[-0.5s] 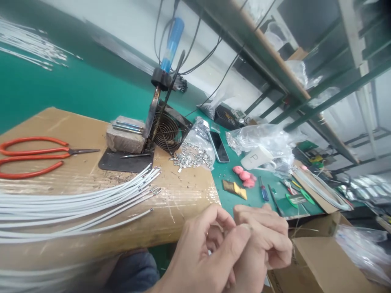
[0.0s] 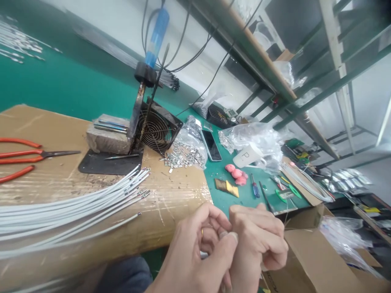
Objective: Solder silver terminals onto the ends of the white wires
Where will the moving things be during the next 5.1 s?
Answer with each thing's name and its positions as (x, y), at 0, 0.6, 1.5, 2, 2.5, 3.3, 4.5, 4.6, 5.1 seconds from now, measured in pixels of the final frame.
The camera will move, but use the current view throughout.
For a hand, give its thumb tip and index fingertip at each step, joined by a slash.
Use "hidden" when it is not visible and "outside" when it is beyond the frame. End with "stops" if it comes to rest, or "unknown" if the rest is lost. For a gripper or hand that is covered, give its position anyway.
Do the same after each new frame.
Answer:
white wire with stripped end: hidden (223, 241) (224, 253) (222, 250) hidden hidden hidden hidden hidden
left hand: (235, 233)/(230, 237) (244, 249)/(227, 236) (228, 250)/(236, 262) (224, 249)/(236, 256) (223, 248)/(235, 255) (212, 247)/(230, 255) (213, 246)/(230, 249) (213, 246)/(230, 249) (210, 251)/(229, 254)
right hand: (263, 211)/(274, 249) (264, 212)/(276, 252) (265, 214)/(276, 249) (266, 216)/(270, 245) (268, 217)/(271, 237) (266, 212)/(271, 249) (260, 215)/(266, 240) (259, 218)/(264, 236) (261, 216)/(265, 236)

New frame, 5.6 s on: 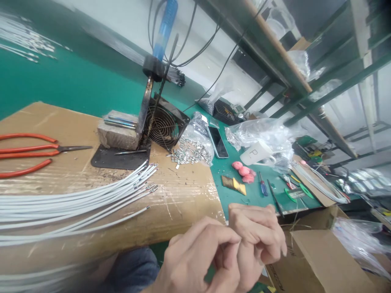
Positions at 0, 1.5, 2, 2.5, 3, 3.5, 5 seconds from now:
left hand: (218, 243)/(238, 252) (220, 247)/(232, 240) (229, 244)/(239, 246) (232, 241)/(235, 246) (227, 241)/(233, 245) (216, 235)/(236, 245) (222, 230)/(238, 242)
right hand: (272, 216)/(279, 246) (278, 214)/(282, 250) (282, 222)/(280, 251) (269, 208)/(272, 241) (266, 208)/(270, 241) (269, 210)/(270, 241) (267, 211)/(270, 236)

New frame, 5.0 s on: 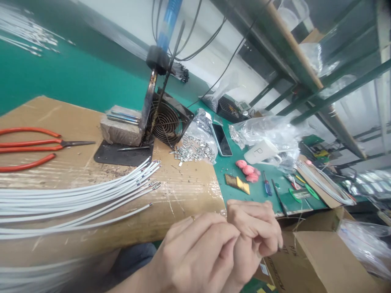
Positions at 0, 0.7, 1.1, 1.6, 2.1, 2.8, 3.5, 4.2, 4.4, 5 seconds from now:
left hand: (227, 231)/(244, 244) (225, 230)/(240, 246) (224, 227)/(237, 243) (225, 228)/(239, 241) (227, 235)/(242, 252) (216, 241)/(234, 252) (221, 230)/(238, 244) (219, 233)/(236, 247) (217, 232)/(235, 246) (217, 233)/(233, 245)

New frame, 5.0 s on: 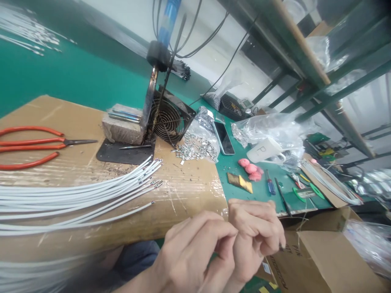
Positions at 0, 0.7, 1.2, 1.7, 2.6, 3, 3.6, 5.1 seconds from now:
left hand: (219, 232)/(236, 244) (231, 230)/(244, 248) (222, 227)/(239, 246) (218, 231)/(238, 245) (222, 231)/(239, 245) (219, 231)/(236, 242) (219, 233)/(236, 249) (230, 235)/(237, 246)
right hand: (273, 208)/(278, 238) (271, 209)/(276, 236) (270, 210)/(276, 234) (271, 207)/(278, 235) (263, 211)/(270, 223) (246, 202)/(255, 199) (275, 207)/(280, 244) (282, 224)/(282, 244)

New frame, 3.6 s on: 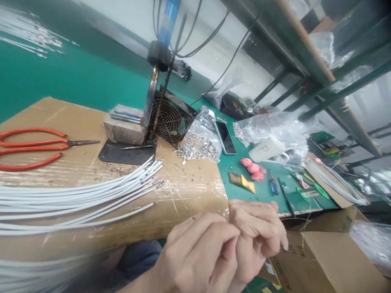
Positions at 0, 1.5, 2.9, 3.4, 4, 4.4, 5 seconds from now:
left hand: (222, 234)/(239, 251) (233, 236)/(240, 247) (233, 232)/(239, 246) (232, 229)/(237, 243) (224, 230)/(237, 238) (224, 227)/(237, 234) (223, 227)/(237, 234)
right hand: (279, 208)/(284, 245) (286, 225)/(286, 245) (277, 213)/(276, 239) (277, 209)/(276, 239) (280, 217)/(276, 238) (279, 219)/(277, 240) (275, 206)/(279, 238)

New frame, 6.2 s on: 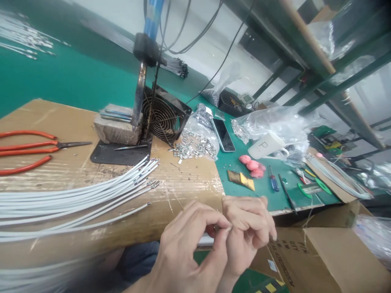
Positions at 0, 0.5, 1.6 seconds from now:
left hand: (216, 230)/(226, 235) (213, 233)/(225, 237) (228, 221)/(222, 230)

